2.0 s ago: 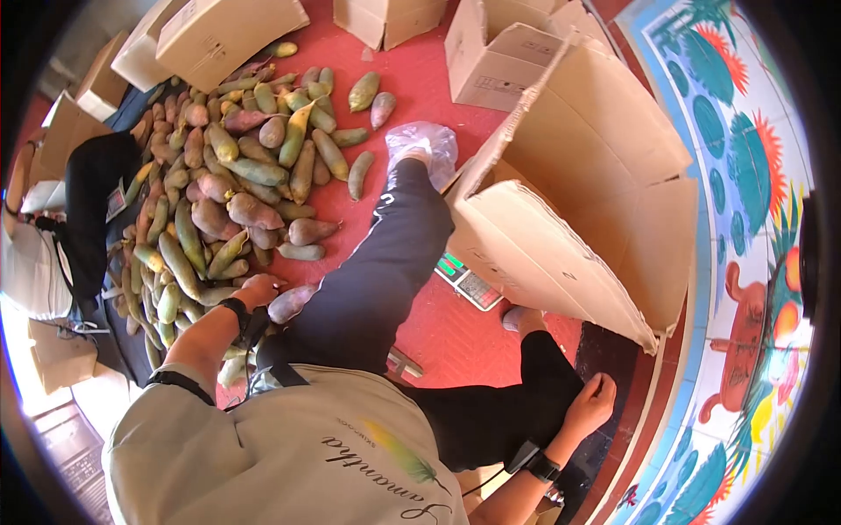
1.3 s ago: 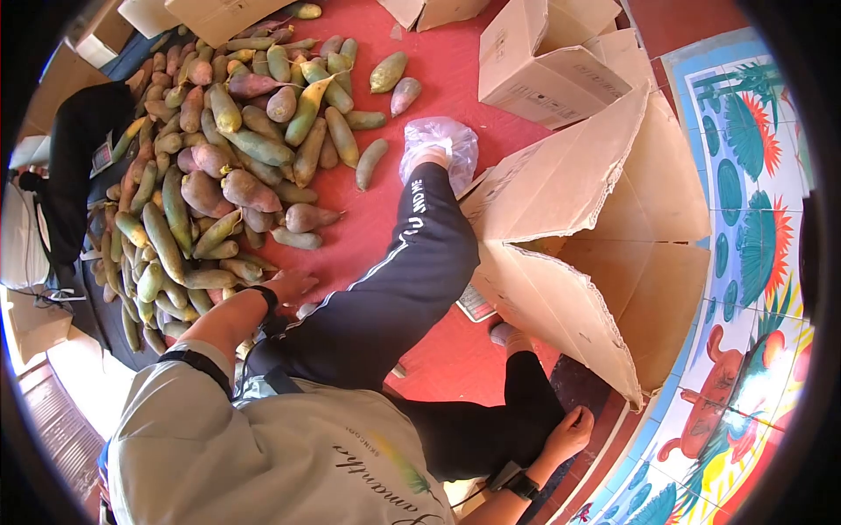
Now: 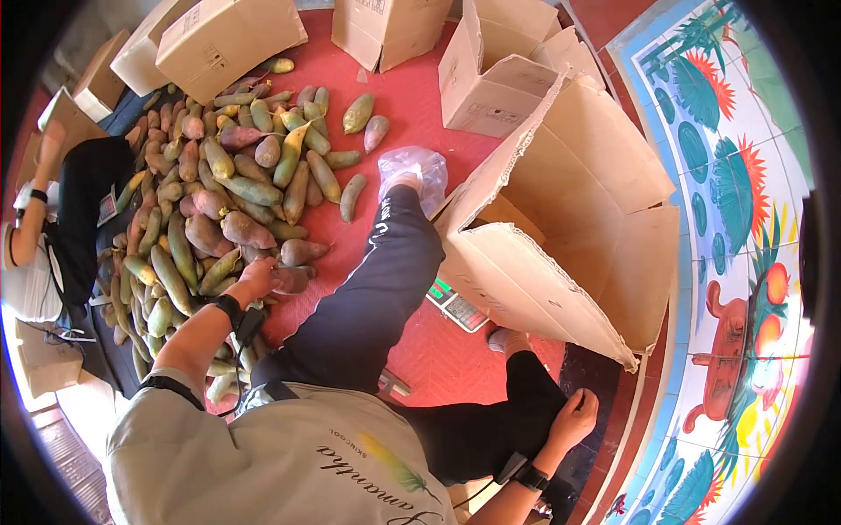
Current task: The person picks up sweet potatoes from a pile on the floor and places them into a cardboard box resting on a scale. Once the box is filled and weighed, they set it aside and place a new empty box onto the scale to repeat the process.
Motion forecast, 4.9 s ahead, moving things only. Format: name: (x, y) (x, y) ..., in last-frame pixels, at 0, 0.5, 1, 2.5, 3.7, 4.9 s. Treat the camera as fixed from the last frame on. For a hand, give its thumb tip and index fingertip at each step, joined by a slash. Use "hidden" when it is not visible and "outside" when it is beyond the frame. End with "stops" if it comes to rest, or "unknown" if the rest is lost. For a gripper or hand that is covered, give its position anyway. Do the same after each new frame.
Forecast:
plump reddish-purple sweet potato: (285, 280) (290, 282) (289, 309) (353, 135) hidden hidden
left hand: (277, 286)/(275, 268) (283, 281)/(282, 262) (289, 299)/(290, 287) (295, 167)/(286, 121) (566, 234)/(565, 224) (465, 216)/(505, 185)

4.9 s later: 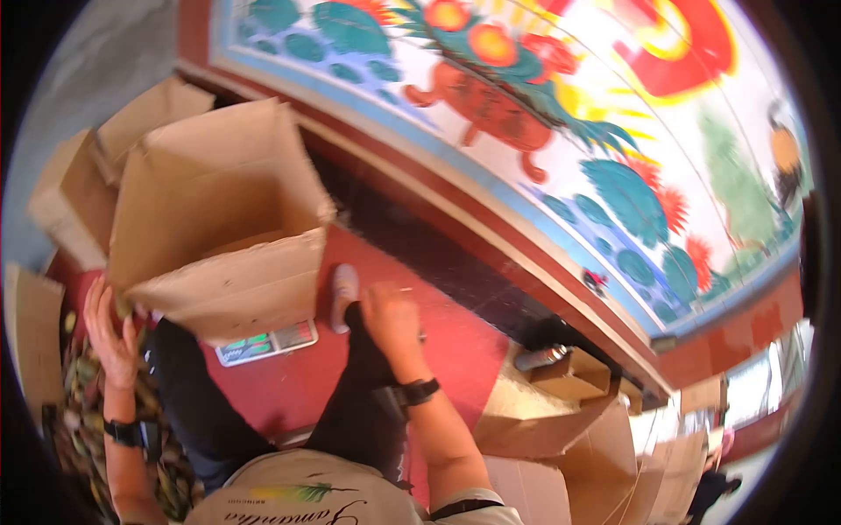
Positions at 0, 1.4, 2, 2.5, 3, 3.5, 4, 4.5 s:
long yellow-green sweet potato: (234, 259) hidden (174, 482) (141, 442) (128, 241) (166, 249) (201, 257) (234, 263)
left hand: (120, 315)/(106, 284) (177, 479)/(158, 467) (185, 478)/(181, 474) (128, 438)/(125, 435) (81, 272)/(81, 249) (109, 299)/(112, 285) (161, 431)/(160, 431) (205, 489)/(194, 475)
right hand: (370, 294)/(374, 296) (368, 290)/(373, 285) (351, 290)/(355, 289) (352, 290)/(354, 288) (360, 291)/(362, 288) stops

